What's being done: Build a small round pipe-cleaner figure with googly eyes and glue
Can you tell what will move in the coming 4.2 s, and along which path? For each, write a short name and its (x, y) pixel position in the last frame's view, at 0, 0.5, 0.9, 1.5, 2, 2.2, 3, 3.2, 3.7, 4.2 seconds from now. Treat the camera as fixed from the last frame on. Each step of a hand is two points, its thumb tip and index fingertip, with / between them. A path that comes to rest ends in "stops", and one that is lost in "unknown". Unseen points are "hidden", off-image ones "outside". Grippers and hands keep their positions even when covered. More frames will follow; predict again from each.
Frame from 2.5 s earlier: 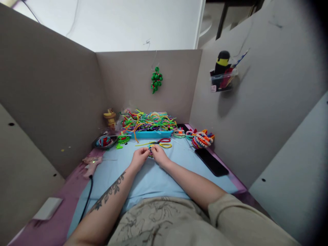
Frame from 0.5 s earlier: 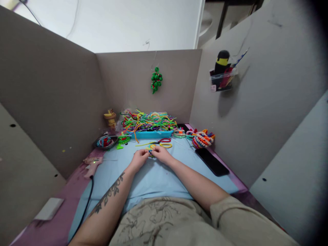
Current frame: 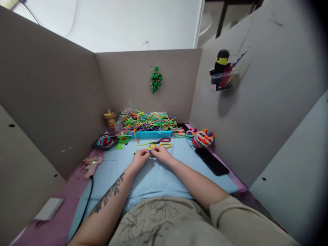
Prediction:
left hand: (151, 153)/(150, 157) (151, 153)/(150, 155) (149, 151)/(148, 155) (147, 152)/(146, 155) (147, 150)/(146, 153) stops
right hand: (152, 152)/(153, 154) (152, 151)/(154, 154) (155, 149)/(155, 151) (156, 148)/(152, 145) (156, 150)/(152, 148) stops

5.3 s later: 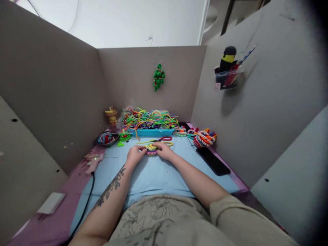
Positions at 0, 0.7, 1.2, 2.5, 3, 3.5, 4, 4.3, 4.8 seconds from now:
small dark googly eye: (147, 149) hidden hidden (144, 147) (153, 149) (130, 145) hidden hidden hidden
small dark googly eye: hidden (136, 151) (136, 151) (136, 151) (136, 151) (136, 151) (136, 151) (138, 143) (137, 145)
left hand: (146, 150)/(145, 148) (126, 141)/(126, 142) (131, 143)/(130, 143) (143, 149)/(147, 144) (151, 151)/(152, 150) (129, 145)/(127, 147) (139, 151)/(137, 151) (139, 144)/(139, 144) (139, 144)/(137, 143)
right hand: (159, 150)/(152, 145) (158, 147)/(154, 143) (157, 148)/(153, 144) (158, 151)/(158, 151) (156, 150)/(156, 151) (156, 148)/(155, 150) (156, 148)/(155, 150) (157, 148)/(155, 150) (160, 134)/(159, 132)

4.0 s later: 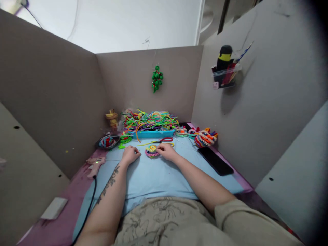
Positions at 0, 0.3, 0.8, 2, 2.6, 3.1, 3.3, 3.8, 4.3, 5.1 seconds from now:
small dark googly eye: (137, 153) (139, 146) (138, 147) (134, 146) (135, 146) (135, 146) (136, 146) (133, 148) (131, 149) (131, 149)
light blue pipe cleaner: hidden hidden hidden hidden (163, 114) (174, 114) (179, 111) (171, 108) (160, 135) (155, 136)
left hand: (140, 154)/(138, 153) (140, 147)/(139, 147) (140, 146)/(138, 146) (135, 146)/(134, 145) (135, 147)/(134, 144) unknown
right hand: (157, 150)/(156, 152) (158, 150)/(156, 152) (160, 136)/(159, 134) (159, 131)/(159, 129) (161, 107)/(160, 106) (179, 110)/(179, 111) (187, 97)/(188, 97) (173, 95)/(172, 94) (152, 148)/(152, 148) (154, 149)/(151, 148)

